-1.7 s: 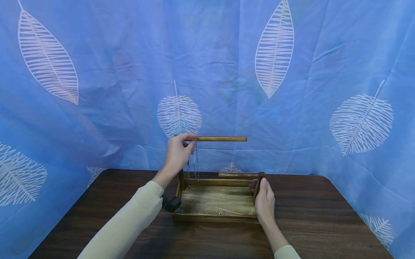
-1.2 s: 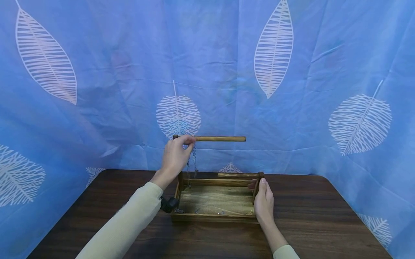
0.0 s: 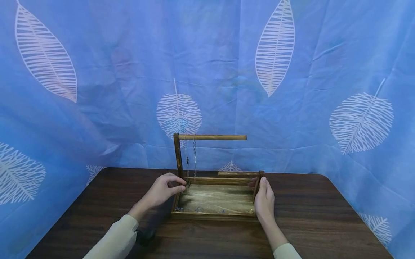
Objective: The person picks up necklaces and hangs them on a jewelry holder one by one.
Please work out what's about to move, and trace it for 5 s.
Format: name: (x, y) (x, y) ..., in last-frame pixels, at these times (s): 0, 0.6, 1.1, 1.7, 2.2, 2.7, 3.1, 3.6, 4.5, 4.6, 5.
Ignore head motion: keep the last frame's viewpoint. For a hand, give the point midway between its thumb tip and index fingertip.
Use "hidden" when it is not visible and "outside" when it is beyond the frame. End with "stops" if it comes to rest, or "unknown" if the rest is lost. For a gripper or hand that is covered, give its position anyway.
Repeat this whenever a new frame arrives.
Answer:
dark chain necklace with small pendant: (180, 209) (180, 209) (180, 208) (181, 208) (181, 208) (181, 205) (181, 202) (182, 197) (185, 193) stops
left hand: (190, 186) (189, 202) (187, 208) (187, 208) (187, 208) (186, 201) (188, 194) (187, 187) (191, 182) stops

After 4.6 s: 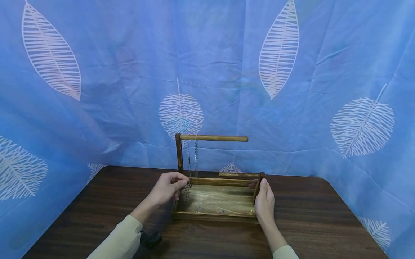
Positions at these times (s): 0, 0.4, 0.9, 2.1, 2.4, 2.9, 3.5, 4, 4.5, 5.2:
dark chain necklace with small pendant: (187, 193) (188, 191) (192, 183) (203, 169) (204, 167) (209, 165) (217, 162) (229, 160) (241, 159) (254, 153)
left hand: (192, 181) (195, 180) (200, 170) (211, 154) (212, 153) (217, 150) (227, 146) (240, 145) (253, 143) (267, 137)

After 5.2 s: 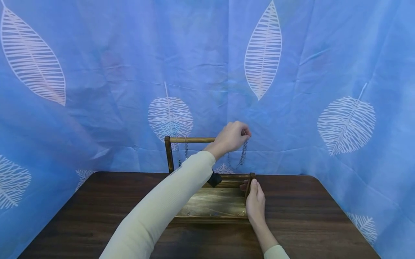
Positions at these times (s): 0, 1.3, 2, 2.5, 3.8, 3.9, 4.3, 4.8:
dark chain necklace with small pendant: (243, 153) (235, 148) (222, 149) (214, 149) (197, 158) (198, 158) stops
left hand: (255, 137) (244, 130) (233, 131) (225, 129) (214, 133) (214, 133) (216, 131) (219, 128)

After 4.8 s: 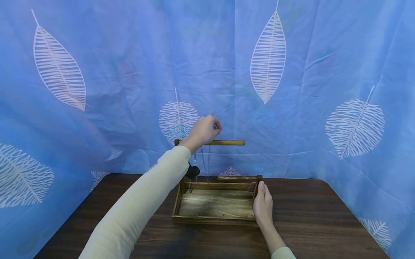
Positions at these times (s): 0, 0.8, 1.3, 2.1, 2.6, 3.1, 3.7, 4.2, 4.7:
dark chain necklace with small pendant: (208, 158) (210, 157) (208, 156) (205, 154) (206, 159) (208, 163) (207, 165) stops
left hand: (225, 130) (227, 127) (227, 125) (224, 121) (225, 128) (223, 133) (222, 136) (223, 136) (215, 156)

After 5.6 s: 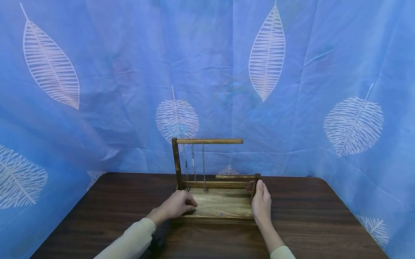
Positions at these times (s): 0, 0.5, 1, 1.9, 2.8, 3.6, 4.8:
thin necklace with blue bead pendant: (195, 212) (195, 212) (196, 213) (196, 213) (195, 213) (192, 208) (192, 201)
left hand: (201, 209) (202, 211) (201, 214) (202, 214) (199, 211) (198, 199) (197, 181)

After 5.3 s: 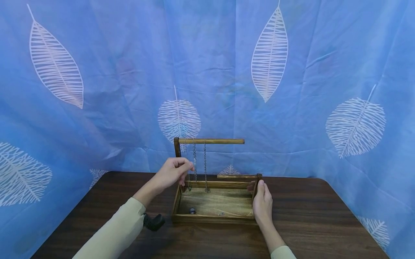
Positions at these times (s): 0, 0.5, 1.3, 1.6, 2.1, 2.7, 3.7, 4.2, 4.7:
thin necklace with blue bead pendant: (193, 196) (193, 190) (196, 176) (197, 172) (199, 169) (206, 169) (217, 167) (226, 169) (232, 168)
left hand: (199, 167) (202, 157) (207, 138) (207, 133) (212, 132) (222, 134) (237, 135) (245, 136) (253, 137)

